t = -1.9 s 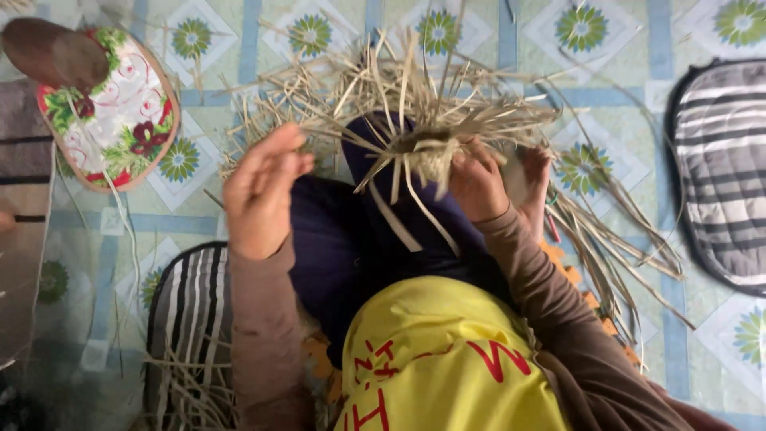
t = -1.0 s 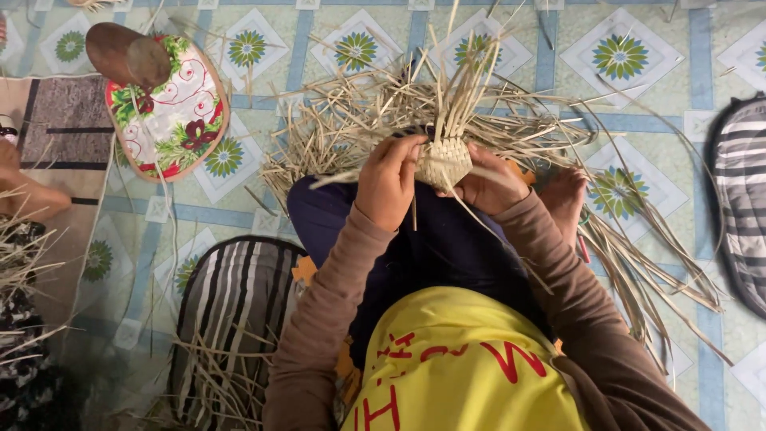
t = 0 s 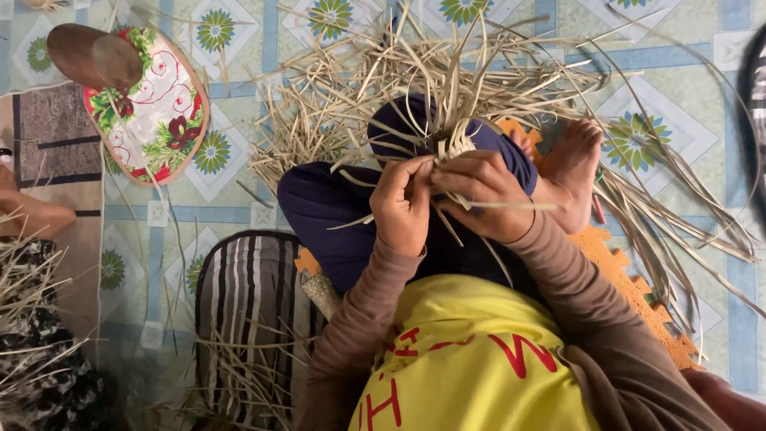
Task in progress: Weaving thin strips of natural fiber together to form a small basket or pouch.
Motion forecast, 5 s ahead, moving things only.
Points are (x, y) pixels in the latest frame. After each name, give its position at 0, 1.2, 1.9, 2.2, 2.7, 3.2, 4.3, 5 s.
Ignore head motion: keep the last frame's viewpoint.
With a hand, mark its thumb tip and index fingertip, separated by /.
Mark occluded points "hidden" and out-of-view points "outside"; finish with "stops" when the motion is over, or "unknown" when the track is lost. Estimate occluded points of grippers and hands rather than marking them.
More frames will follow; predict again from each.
small partly woven fiber basket: (450, 156) (451, 163) (440, 169) (438, 176) (434, 181) (430, 182) (433, 178) (438, 189)
left hand: (424, 161)/(433, 154) (442, 172)/(444, 167) (436, 180)/(436, 175) (440, 188)/(438, 183) (441, 194)/(436, 193) (439, 191)/(434, 189) (442, 188)/(440, 201) (420, 198)/(414, 206)
right hand: (437, 201)/(435, 176) (459, 183)/(460, 169) (455, 191)/(455, 186) (452, 186)/(449, 177) (451, 205)/(445, 203) (465, 201)/(445, 195) (452, 200)/(449, 181) (457, 193)/(434, 185)

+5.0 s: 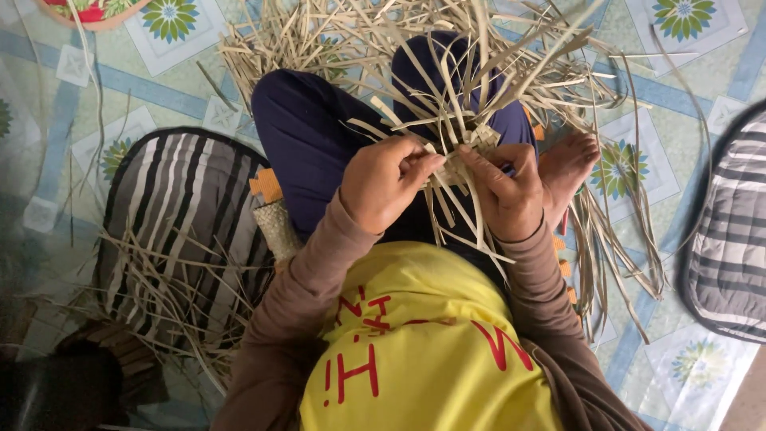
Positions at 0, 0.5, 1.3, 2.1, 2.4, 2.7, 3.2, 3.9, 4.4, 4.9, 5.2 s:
left hand: (440, 158)/(425, 163) (442, 161)/(432, 163) (447, 156)/(444, 158) (439, 159)/(444, 161) (438, 155)/(446, 154) (448, 160)/(451, 158) (442, 158)/(446, 149) (450, 157)/(454, 152) (455, 151)/(448, 164) (456, 157)/(456, 158) (452, 163)/(449, 173)
right hand: (476, 164)/(459, 147) (479, 162)/(463, 145) (471, 165)/(473, 146) (455, 159)/(454, 148) (455, 181)/(447, 167) (462, 149)/(447, 141) (466, 169)/(454, 162) (465, 154)/(468, 148) (474, 161)/(459, 156) (471, 147)/(467, 142) (473, 172)/(460, 168)

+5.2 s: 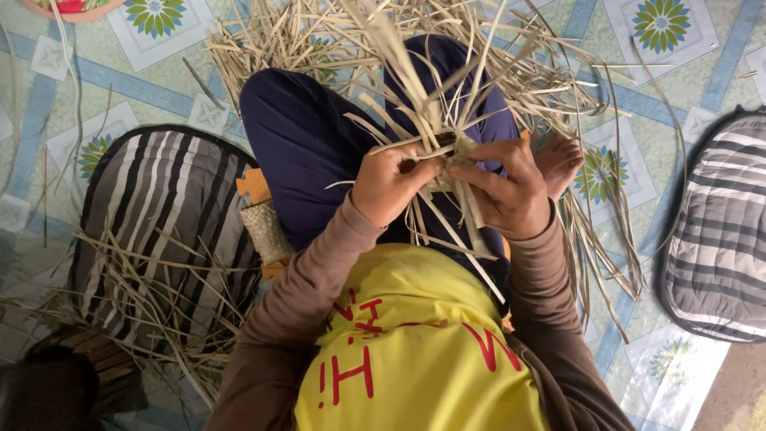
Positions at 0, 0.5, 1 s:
left hand: (443, 163)/(440, 173) (453, 166)/(449, 165) (454, 166)/(451, 156)
right hand: (463, 173)/(451, 168) (465, 156)/(469, 149) (478, 175)/(466, 170)

